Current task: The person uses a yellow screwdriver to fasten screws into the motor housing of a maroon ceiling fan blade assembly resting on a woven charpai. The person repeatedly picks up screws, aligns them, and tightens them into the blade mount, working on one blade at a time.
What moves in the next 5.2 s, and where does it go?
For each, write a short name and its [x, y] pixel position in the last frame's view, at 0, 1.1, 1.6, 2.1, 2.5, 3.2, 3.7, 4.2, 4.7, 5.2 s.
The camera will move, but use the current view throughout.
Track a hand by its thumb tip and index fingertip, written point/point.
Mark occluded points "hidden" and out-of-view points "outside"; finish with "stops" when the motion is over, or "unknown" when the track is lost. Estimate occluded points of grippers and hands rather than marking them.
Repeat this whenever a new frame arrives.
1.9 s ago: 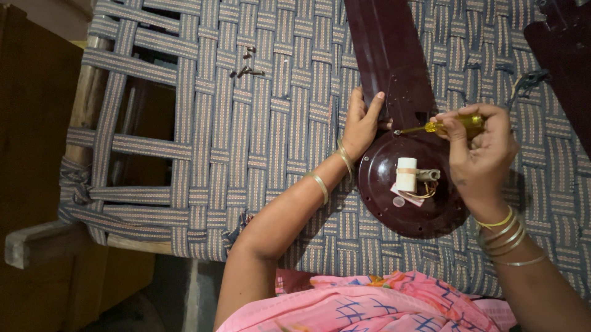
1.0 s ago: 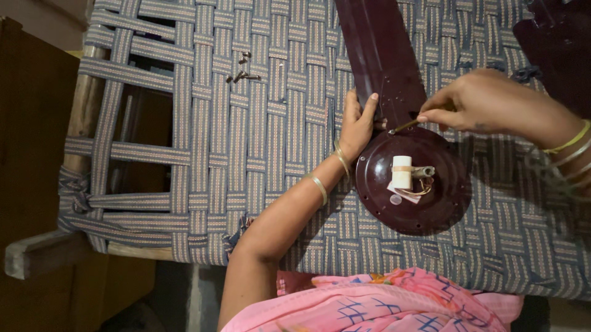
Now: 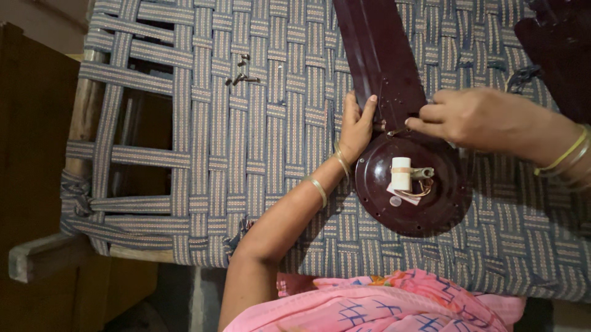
yellow screwdriver: [412, 127] [410, 131] [411, 133] [412, 131] [403, 132] [417, 131] [410, 130] [405, 134] [403, 131] [470, 107]
left hand: [373, 100]/[368, 99] [373, 99]/[366, 102] [375, 100]/[367, 98] [375, 100]/[368, 96] [374, 100]/[367, 98] [376, 99]/[366, 105] [374, 99]/[366, 102] [376, 98]/[366, 101] [374, 98]/[364, 98] [375, 93]/[366, 83]
right hand: [446, 125]/[407, 119] [427, 133]/[419, 123] [414, 138]/[426, 139] [418, 140]/[411, 127] [412, 131]/[417, 123] [423, 142]/[414, 117] [416, 140]/[419, 132] [421, 137]/[417, 136] [422, 133]/[412, 130] [459, 111]/[467, 98]

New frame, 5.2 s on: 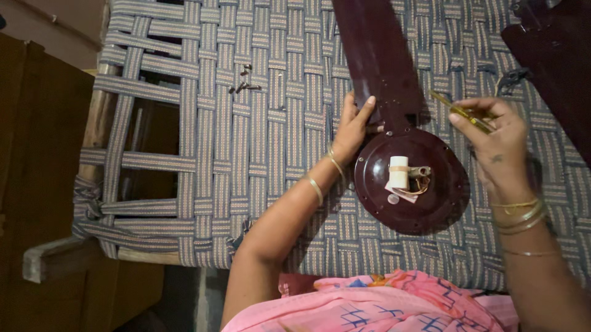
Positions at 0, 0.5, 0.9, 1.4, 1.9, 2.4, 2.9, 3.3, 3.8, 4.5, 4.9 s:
yellow screwdriver: [464, 113] [460, 120] [457, 120] [435, 129] [432, 127] [424, 115] [423, 114] [418, 115] [408, 113] stops
left hand: [372, 101]/[364, 91] [375, 104]/[362, 89] [378, 102]/[375, 88] [378, 104]/[368, 88] [381, 105]/[376, 92] [426, 114]/[444, 92] [421, 121]/[439, 102] [424, 123]/[423, 104] [424, 123]/[415, 97] [419, 120]/[422, 98] [425, 124]/[411, 104]
right hand: [453, 116]/[460, 104] [452, 121]/[456, 114] [449, 120]/[452, 116] [428, 129]/[431, 124] [421, 131]/[428, 128] [417, 120]/[420, 116] [414, 125]/[421, 118] [415, 124]/[417, 123] [410, 131]/[410, 125] [405, 128]/[412, 114] [416, 129]/[415, 118]

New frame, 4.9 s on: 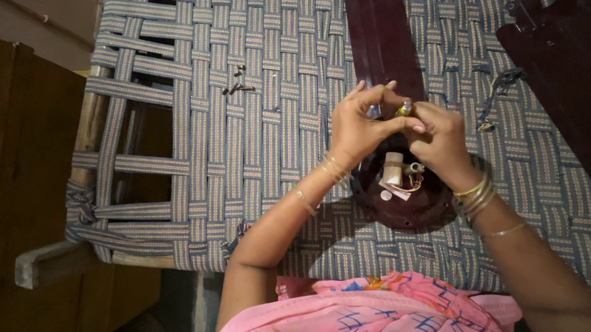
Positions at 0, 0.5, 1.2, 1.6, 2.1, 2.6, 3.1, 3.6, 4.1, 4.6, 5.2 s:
yellow screwdriver: [402, 113] [404, 115] [414, 114] [416, 119] [415, 116] [410, 122] [415, 118] [410, 131] [409, 130] [404, 132] [399, 133]
left hand: [418, 121]/[405, 101] [414, 119]/[427, 106] [357, 94]/[357, 101] [371, 112]/[357, 111] [380, 127]/[376, 111] [382, 126]/[378, 110] [383, 128]/[378, 113] [381, 126]/[378, 111] [379, 134]/[377, 117] stops
right hand: [409, 127]/[408, 116] [407, 124]/[404, 115] [417, 105]/[420, 93] [435, 103]/[424, 107] [436, 100]/[422, 96] [445, 79]/[431, 94] [460, 65]/[441, 89] [417, 149]/[418, 129] [434, 135]/[408, 124] [435, 138]/[414, 128] [423, 139]/[407, 130]

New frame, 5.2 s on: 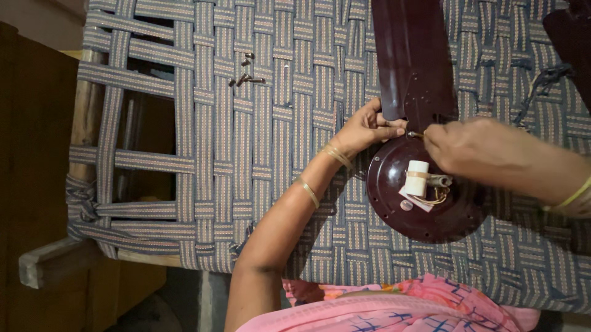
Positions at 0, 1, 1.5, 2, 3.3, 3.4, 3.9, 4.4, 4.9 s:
yellow screwdriver: [423, 136] [431, 133] [428, 135] [434, 134] [526, 121] [524, 123] [502, 130] [481, 132] [474, 130]
maroon fan motor with attached blade: [426, 154] [434, 156] [434, 157] [435, 154] [460, 187] [458, 187] [460, 180] [448, 163] [446, 160]
left hand: [399, 132]/[398, 111] [404, 131]/[402, 110] [403, 132]/[403, 109] [404, 126]/[402, 105] [431, 144]/[428, 137] [429, 142]/[422, 137] [416, 117]/[409, 107] [392, 96]/[386, 87] [391, 95]/[387, 89]
right hand: [451, 143]/[432, 132] [438, 138]/[434, 130] [455, 138]/[436, 133] [455, 142]/[450, 131] [518, 116]/[529, 111] [514, 117]/[524, 115] [496, 130]/[503, 122] [472, 131]/[475, 126] [468, 130]/[470, 124]

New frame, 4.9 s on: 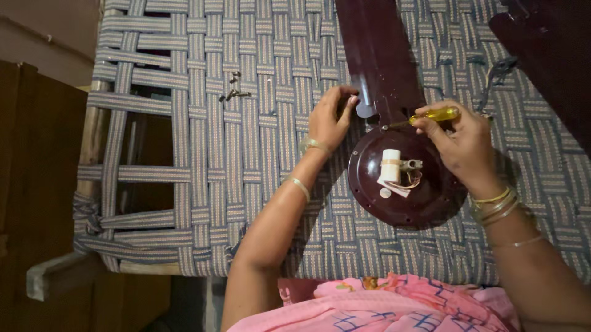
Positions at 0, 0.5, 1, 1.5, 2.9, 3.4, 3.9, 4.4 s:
yellow screwdriver: [424, 119] [418, 123] [384, 138] [382, 139] [360, 138] [352, 131] [361, 135] [357, 132]
maroon fan motor with attached blade: [401, 146] [392, 144] [394, 143] [393, 144] [388, 147] stops
left hand: [355, 98]/[352, 93] [356, 154]/[354, 142] [349, 159]/[354, 144] [350, 159]/[354, 144] [356, 153]/[363, 145] [357, 145]/[361, 137] [359, 148]/[363, 134] [355, 145]/[359, 129]
right hand: [418, 119]/[420, 114] [418, 124]/[415, 117] [377, 144]/[390, 131] [375, 145]/[389, 134] [355, 147]/[363, 136] [352, 140]/[357, 126] [356, 132]/[360, 119] [357, 131]/[353, 120]

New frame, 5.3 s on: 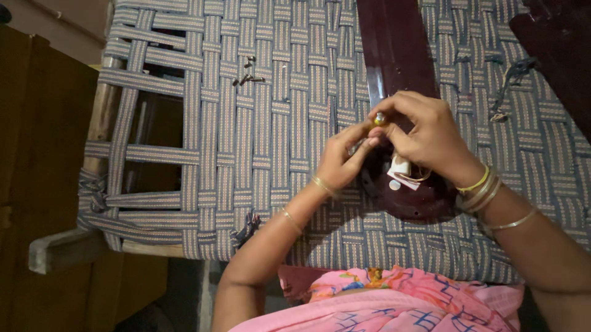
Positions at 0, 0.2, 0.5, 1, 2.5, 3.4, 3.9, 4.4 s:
yellow screwdriver: [379, 123] [377, 122] [376, 129] [376, 129] [378, 132] [379, 144] stops
left hand: [373, 142]/[373, 124] [373, 133]/[377, 116] [372, 136]/[376, 120] [376, 131]/[381, 128] [374, 134]/[384, 125] [363, 163]/[371, 146] stops
right hand: [383, 124]/[378, 116] [369, 127]/[393, 125] [385, 145]/[392, 125] [384, 137]/[374, 120] [380, 144]/[378, 125] [407, 142]/[386, 132] [392, 154]/[395, 149] [404, 147]/[385, 137]

